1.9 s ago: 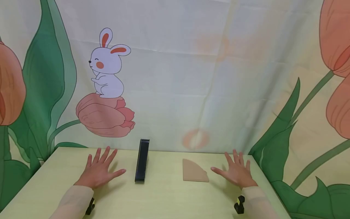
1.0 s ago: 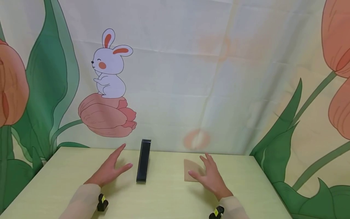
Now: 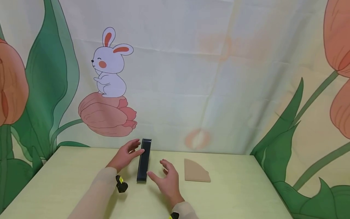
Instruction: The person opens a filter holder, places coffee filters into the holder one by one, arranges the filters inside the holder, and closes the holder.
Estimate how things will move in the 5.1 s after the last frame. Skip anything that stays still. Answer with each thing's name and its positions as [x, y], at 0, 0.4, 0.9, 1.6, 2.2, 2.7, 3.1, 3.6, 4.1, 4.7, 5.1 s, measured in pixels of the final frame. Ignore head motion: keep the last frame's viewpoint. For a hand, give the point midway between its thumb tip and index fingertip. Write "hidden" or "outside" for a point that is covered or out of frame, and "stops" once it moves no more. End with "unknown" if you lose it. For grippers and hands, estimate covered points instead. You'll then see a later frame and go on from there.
black filter holder with clear lid: [144, 161] [144, 161] [144, 160] [144, 160] [147, 160] [153, 159] [154, 167] [158, 180] [155, 191] [152, 194] [151, 194]
left hand: [142, 140] [145, 138] [148, 140] [150, 143] [150, 141] [154, 144] [153, 153] [152, 168] [150, 182] [146, 185] [145, 185]
right hand: [153, 159] [146, 160] [141, 159] [140, 160] [145, 160] [152, 161] [154, 168] [159, 178] [158, 188] [155, 189] [154, 189]

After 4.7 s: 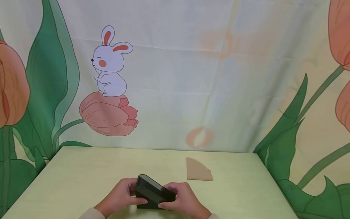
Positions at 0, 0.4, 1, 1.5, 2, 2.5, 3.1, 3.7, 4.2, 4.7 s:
right hand: [157, 188] [156, 188] [152, 185] [139, 173] [152, 169] [173, 169] [187, 175] [191, 178] [195, 167] [192, 155]

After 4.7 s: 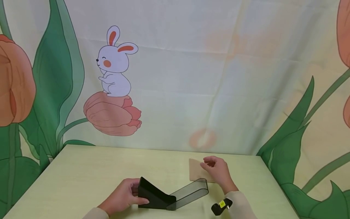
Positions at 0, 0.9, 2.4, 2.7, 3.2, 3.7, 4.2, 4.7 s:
brown paper coffee filter: [198, 171] [196, 171] [197, 170] [197, 170] [198, 168] [202, 168] [203, 165] [196, 160]
right hand: [195, 156] [195, 164] [195, 162] [195, 161] [198, 161] [198, 159] [197, 157] [190, 153]

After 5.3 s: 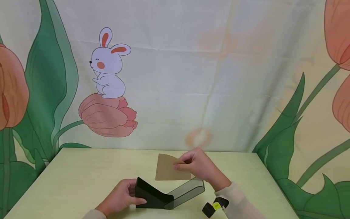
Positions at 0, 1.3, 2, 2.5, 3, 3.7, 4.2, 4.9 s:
brown paper coffee filter: [171, 169] [152, 188] [149, 189] [150, 192] [149, 191] [150, 191] [150, 191] [156, 192]
right hand: [170, 162] [153, 180] [152, 189] [151, 191] [152, 185] [152, 184] [151, 184] [169, 159]

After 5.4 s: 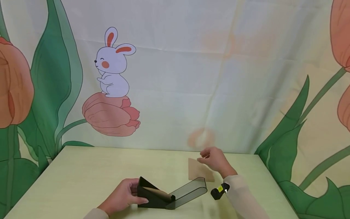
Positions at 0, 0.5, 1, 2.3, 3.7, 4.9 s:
brown paper coffee filter: [199, 171] [196, 170] [196, 170] [196, 168] [195, 168] [196, 164]
right hand: [192, 152] [193, 159] [195, 161] [194, 160] [195, 163] [193, 158]

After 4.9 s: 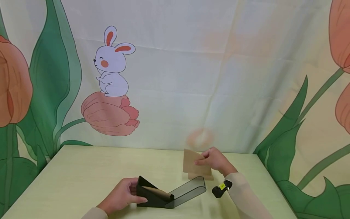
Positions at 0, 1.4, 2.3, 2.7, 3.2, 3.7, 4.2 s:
brown paper coffee filter: [195, 164] [170, 171] [157, 180] [153, 183] [152, 184] [151, 187] [152, 190]
right hand: [192, 158] [172, 166] [162, 174] [158, 177] [156, 179] [157, 183] [159, 186]

